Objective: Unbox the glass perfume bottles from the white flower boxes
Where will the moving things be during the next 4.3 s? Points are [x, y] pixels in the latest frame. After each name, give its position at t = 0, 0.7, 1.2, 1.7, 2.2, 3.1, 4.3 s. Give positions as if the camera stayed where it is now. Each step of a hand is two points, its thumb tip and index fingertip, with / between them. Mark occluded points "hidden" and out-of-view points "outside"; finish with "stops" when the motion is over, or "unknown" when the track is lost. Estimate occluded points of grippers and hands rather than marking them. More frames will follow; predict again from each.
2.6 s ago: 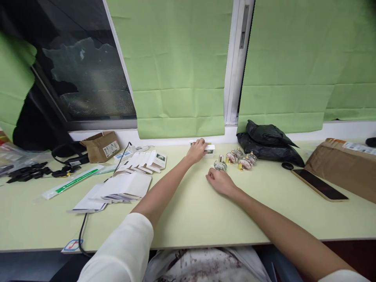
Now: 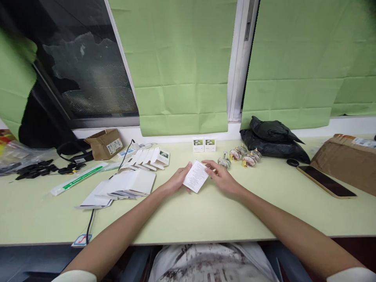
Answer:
white flower box: [196, 177] [199, 172] [199, 173] [195, 168] [196, 169] [198, 178] [184, 160]
white cardboard box insert: hidden hidden hidden hidden hidden [211, 179] [206, 172]
left hand: [192, 162]/[200, 175] [204, 181]/[199, 163] [200, 183]/[202, 164] [200, 177]/[195, 159] [201, 180]/[197, 160] [200, 188]/[203, 169] [184, 157]/[188, 158]
right hand: [207, 169]/[203, 162] [207, 168]/[205, 166] [208, 173]/[204, 162] [212, 170]/[205, 172] [207, 171]/[202, 166] [207, 171]/[210, 177] [213, 165]/[214, 168]

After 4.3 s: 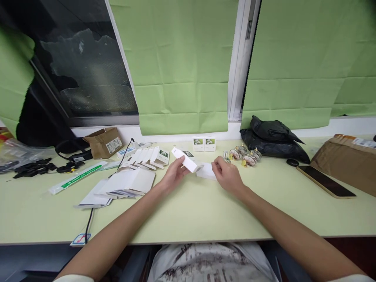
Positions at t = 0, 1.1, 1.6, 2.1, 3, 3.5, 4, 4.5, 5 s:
white flower box: [184, 160] [193, 164] [227, 182] [216, 172] [195, 158] stops
left hand: [185, 156]/[189, 158] [193, 169]/[196, 161] [210, 189]/[197, 155] [209, 189]/[212, 171] [199, 164]/[200, 158] [199, 167]/[200, 159] [199, 166]/[200, 159] [197, 164]/[199, 157] [197, 163]/[199, 157]
right hand: [214, 164]/[214, 167] [209, 170]/[204, 169] [209, 171]/[207, 170] [203, 179]/[204, 180] [208, 168]/[208, 165] [209, 168]/[209, 165] [210, 172]/[208, 165] [208, 168]/[207, 164] [202, 174]/[202, 165]

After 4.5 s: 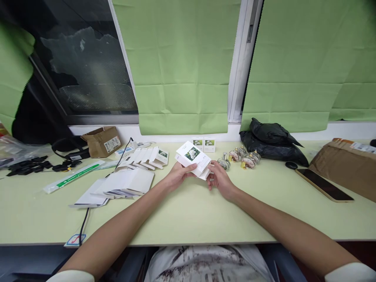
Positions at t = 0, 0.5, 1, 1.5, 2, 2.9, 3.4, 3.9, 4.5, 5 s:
white flower box: [193, 159] [195, 160] [195, 161] [197, 167] [150, 175] [168, 155] [164, 156] [168, 154] stops
left hand: [197, 165]/[198, 158] [196, 164]/[198, 158] [195, 161]/[196, 158] [192, 164]/[192, 163] [156, 172]/[144, 172] [173, 151]/[166, 152] [168, 153]/[160, 150] [189, 155]/[186, 152] [197, 184]/[201, 170] [194, 180]/[195, 172]
right hand: [207, 169]/[206, 165] [201, 175]/[201, 166] [207, 171]/[203, 168] [202, 173]/[201, 171] [201, 177]/[200, 173] [209, 171]/[206, 168] [213, 167]/[211, 166] [218, 165]/[216, 164] [215, 167]/[213, 166] [209, 175]/[206, 170]

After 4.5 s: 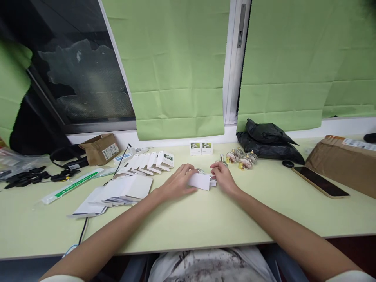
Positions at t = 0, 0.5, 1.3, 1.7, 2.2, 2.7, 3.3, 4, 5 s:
white cardboard box insert: [200, 182] [197, 180] [183, 174] [188, 181] [187, 171] [190, 184] [141, 186] stops
round glass perfume bottle: [200, 172] [199, 173] [212, 174] [212, 172] [212, 169] [212, 169] [212, 169] [210, 173] [198, 181]
left hand: [195, 187]/[199, 173] [192, 183]/[194, 175] [179, 168]/[181, 167] [187, 179]/[188, 169] [183, 170]/[184, 171] [191, 178]/[191, 176] [141, 179]/[136, 172] [174, 178]/[175, 173] [203, 185]/[201, 182]
right hand: [213, 169]/[211, 168] [208, 177]/[204, 172] [214, 167]/[209, 161] [210, 171]/[204, 164] [204, 175]/[200, 171] [199, 175]/[201, 180] [197, 181]/[197, 183] [213, 166]/[210, 163] [199, 176]/[201, 177]

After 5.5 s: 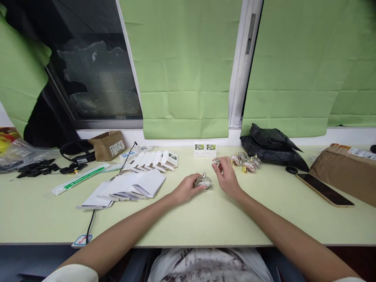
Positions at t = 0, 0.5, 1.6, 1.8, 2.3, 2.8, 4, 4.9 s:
round glass perfume bottle: [204, 183] [198, 178] [198, 186] [198, 185] [197, 183] [197, 181] [189, 174] [194, 174]
small clear bottle cap: [216, 161] [210, 177] hidden hidden hidden hidden [209, 176] [209, 176]
left hand: [206, 186]/[203, 184] [201, 180]/[198, 178] [204, 184]/[202, 187] [203, 183]/[201, 187] [202, 181]/[199, 184] [201, 180]/[198, 183] [193, 173]/[190, 175] [198, 177]/[195, 171]
right hand: [215, 164]/[213, 163] [211, 179]/[209, 175] [208, 181]/[204, 181] [208, 181]/[207, 184] [207, 182]/[207, 183] [206, 181]/[207, 181] [220, 173]/[217, 173] [216, 180]/[213, 179]

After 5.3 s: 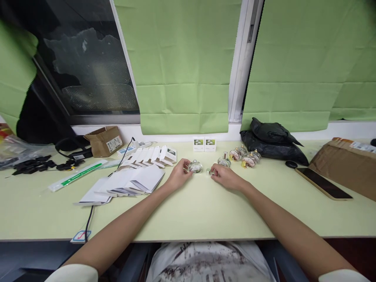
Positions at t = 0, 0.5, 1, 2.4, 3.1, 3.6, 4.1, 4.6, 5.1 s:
round glass perfume bottle: [224, 162] [224, 162] [223, 162] [202, 184] [198, 181] [197, 184] [198, 185] [191, 178] [199, 179]
small clear bottle cap: [225, 155] [225, 155] [225, 156] [203, 174] [217, 170] stops
left hand: [193, 171]/[190, 165] [193, 170]/[189, 167] [191, 168]/[190, 167] [205, 188]/[203, 182] [202, 182]/[200, 179] [202, 181]/[202, 181] [202, 182]/[203, 185] [197, 175]/[198, 176] [201, 179]/[201, 175]
right hand: [213, 176]/[212, 173] [207, 176]/[205, 174] [222, 157]/[223, 152] [206, 174]/[200, 170] [218, 172]/[214, 168] [208, 178]/[200, 175] [207, 179]/[207, 181] [222, 165]/[220, 168] [226, 168]/[224, 166]

